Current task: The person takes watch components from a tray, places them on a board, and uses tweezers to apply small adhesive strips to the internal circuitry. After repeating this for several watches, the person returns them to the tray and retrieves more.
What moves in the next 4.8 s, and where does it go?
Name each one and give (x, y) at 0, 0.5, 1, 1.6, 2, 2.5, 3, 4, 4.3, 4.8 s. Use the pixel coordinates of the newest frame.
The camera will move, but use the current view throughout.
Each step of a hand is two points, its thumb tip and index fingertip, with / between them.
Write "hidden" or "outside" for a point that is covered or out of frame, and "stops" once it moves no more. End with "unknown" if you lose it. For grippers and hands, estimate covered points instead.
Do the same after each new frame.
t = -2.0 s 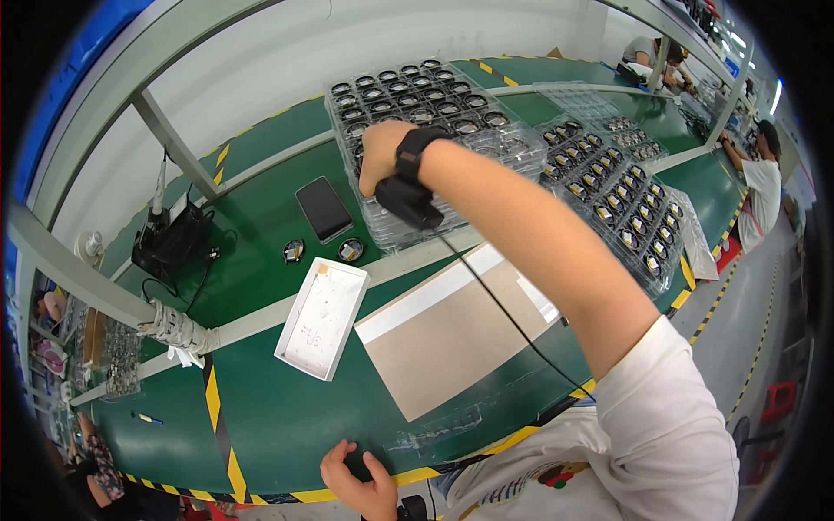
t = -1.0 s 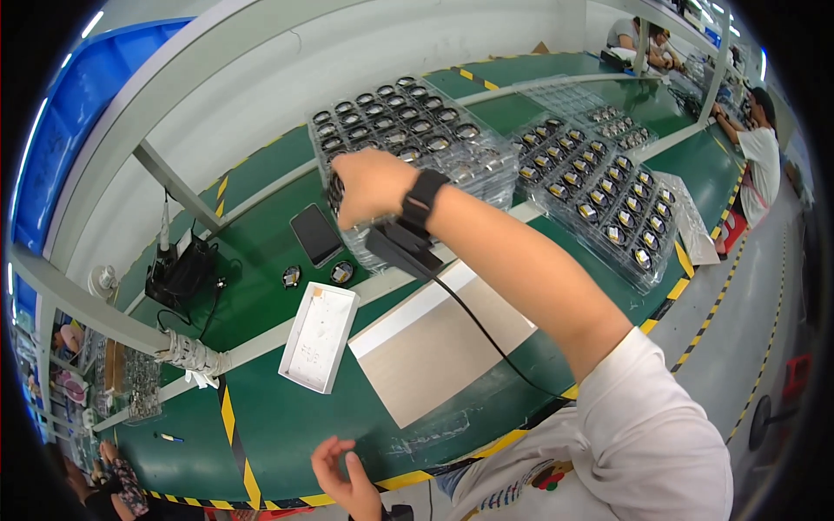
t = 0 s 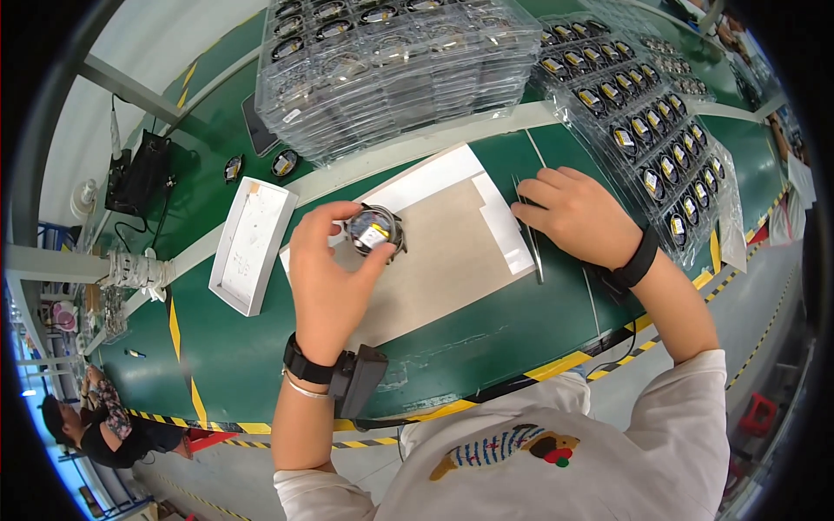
metal tweezers: (532, 234) (586, 157) (532, 169) (545, 183) (543, 201) (549, 212) (551, 223) (537, 164) (528, 167) (535, 167)
open black watch case: (373, 231) (456, 270) (462, 272) (461, 254) (458, 260) (462, 254) (463, 253) (479, 283) (463, 265) (463, 265)
left hand: (381, 247)/(357, 217) (462, 258)/(467, 241) (476, 266)/(480, 256) (468, 246)/(476, 234) (467, 247)/(477, 237) (465, 245)/(480, 231) (465, 245)/(480, 230) (483, 282)/(490, 255) (473, 262)/(471, 215) (476, 261)/(457, 212)
right hand: (544, 214)/(520, 203) (555, 185)/(552, 169) (505, 189)/(507, 182) (527, 196)/(528, 190) (523, 218)/(523, 210) (512, 227)/(515, 219) (511, 233)/(509, 227) (510, 181)/(508, 170) (498, 184)/(498, 175) (506, 180)/(508, 177)

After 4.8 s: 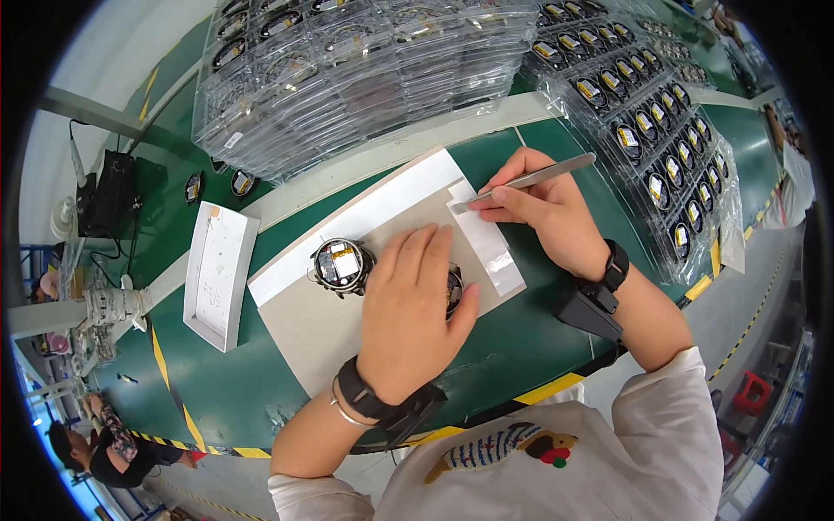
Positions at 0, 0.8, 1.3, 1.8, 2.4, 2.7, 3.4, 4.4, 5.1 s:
metal tweezers: (532, 178) (550, 187) (564, 228) (556, 260) (557, 291) (558, 298) (548, 200) (530, 167) (538, 182)
open black watch case: (340, 263) (443, 280) (425, 294) (434, 293) (437, 294) (416, 289) (443, 292) stops
left hand: (462, 289)/(439, 235) (452, 290)/(449, 249) (442, 281)/(453, 260) (444, 288)/(451, 258) (449, 290)/(459, 267) (443, 288)/(448, 274) (434, 282)/(436, 263) (443, 277)/(418, 225) (375, 278)/(338, 224)
right hand: (497, 192)/(498, 189) (513, 198)/(516, 191) (537, 241)/(537, 228) (513, 280)/(516, 268) (510, 288)/(508, 288) (517, 287)/(516, 282) (507, 212)/(509, 200) (498, 174)/(499, 172) (505, 188)/(507, 183)

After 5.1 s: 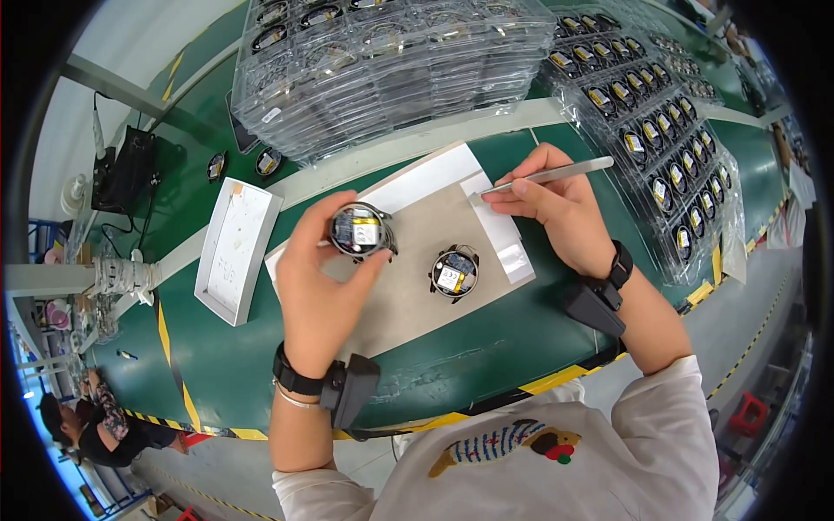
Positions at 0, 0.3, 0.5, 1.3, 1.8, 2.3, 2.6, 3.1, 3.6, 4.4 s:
metal tweezers: (547, 176) (555, 202) (554, 227) (545, 244) (550, 246) (554, 261) (554, 267) (564, 253) (570, 200) (585, 239)
open black watch case: (357, 229) (441, 266) (446, 268) (436, 282) (441, 280) (443, 280) (445, 281) (422, 282) (407, 289) (386, 300)
left hand: (392, 256)/(361, 203) (443, 265)/(438, 228) (444, 263)/(447, 240) (449, 271)/(454, 256) (442, 270)/(456, 244) (445, 274)/(458, 246) (447, 275)/(459, 249) (433, 280)/(440, 257) (440, 310)/(442, 270) (448, 286)/(444, 239)
right hand: (518, 180)/(519, 176) (526, 209)/(528, 200) (525, 240)/(530, 226) (521, 262)/(527, 247) (514, 257)/(521, 245) (511, 271)/(517, 256) (513, 273)/(516, 261) (523, 259)/(527, 249) (533, 223)/(538, 207) (556, 251)/(562, 244)

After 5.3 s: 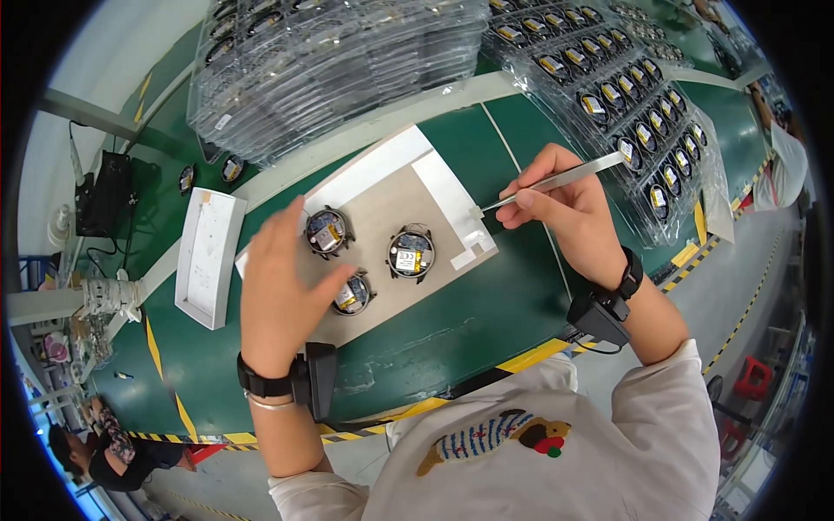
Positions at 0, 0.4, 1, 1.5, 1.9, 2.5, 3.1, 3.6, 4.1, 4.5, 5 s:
metal tweezers: (554, 182) (496, 179) (508, 212) (510, 215) (500, 219) (514, 230) (515, 238) (546, 222) (540, 209) (557, 188) (490, 183)
open black watch case: (327, 231) (311, 230) (378, 262) (376, 269) (392, 265) (396, 270) (396, 270) (294, 273) (327, 290) (352, 303) (352, 303)
open black watch case: hidden (331, 226) (331, 226) (331, 226) (331, 226) (331, 226) (331, 226) (331, 226) (331, 226) (330, 225) (359, 253)
left hand: (337, 250)/(315, 212) (338, 249)/(308, 205) (376, 254)/(382, 219) (381, 253)/(386, 237) (392, 251)/(400, 230) (402, 264)/(408, 231) (404, 263)/(409, 234) (311, 268)/(307, 241) (397, 288)/(404, 245) (335, 237)/(316, 206) (364, 241)/(369, 222)
right hand: (522, 193)/(528, 185) (456, 201)/(463, 185) (473, 235)/(485, 213) (479, 241)/(486, 216) (458, 237)/(467, 223) (464, 244)/(469, 233) (464, 255)/(467, 245) (500, 230)/(507, 214) (510, 230)/(517, 220) (532, 202)/(536, 195) (456, 212)/(459, 195)

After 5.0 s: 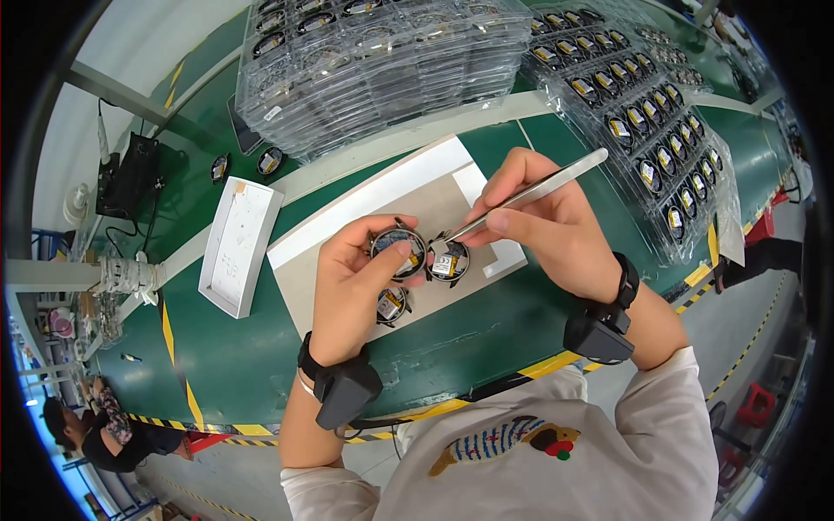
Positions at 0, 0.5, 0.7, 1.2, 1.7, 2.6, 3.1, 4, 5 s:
metal tweezers: (528, 194) (534, 226) (534, 228) (545, 243) (539, 275) (498, 213) stops
open black watch case: (448, 259) (448, 259) (448, 259) (448, 259) (448, 259) (450, 263) (388, 306) (381, 295) hidden
open black watch case: (397, 251) (405, 267) (422, 266) (432, 272) (424, 274) (329, 326) (262, 77) stops
left hand: (403, 240)/(408, 222) (417, 256)/(428, 240) (424, 254)/(439, 234) (432, 260)/(448, 240) (437, 266)/(445, 247) (333, 319)/(322, 292) (300, 364)/(282, 345) unknown
right hand: (496, 218)/(499, 202) (503, 246)/(509, 228) (498, 247)/(506, 232) (496, 256)/(503, 246) (498, 277)/(501, 274) (476, 267)/(433, 252) (420, 299)/(376, 308) (405, 317)/(363, 281) (270, 56)/(319, 28)

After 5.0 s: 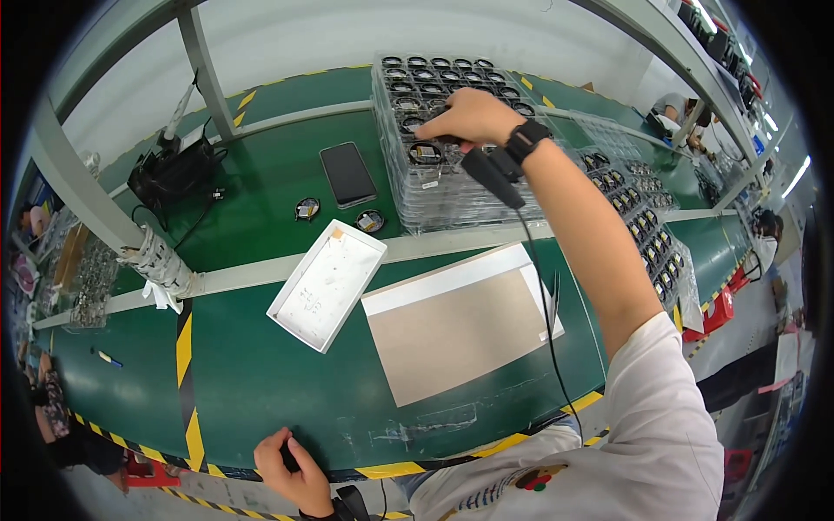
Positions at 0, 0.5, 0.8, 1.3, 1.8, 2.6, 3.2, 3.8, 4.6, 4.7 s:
right hand: (421, 139)/(453, 135) (480, 143)/(505, 137) (512, 139)/(528, 130) (532, 149)/(552, 145) (526, 141)/(539, 129) (501, 143)/(517, 130) (470, 146)/(488, 129) (474, 143)/(487, 133) (447, 141)/(457, 119) (447, 141)/(457, 119)

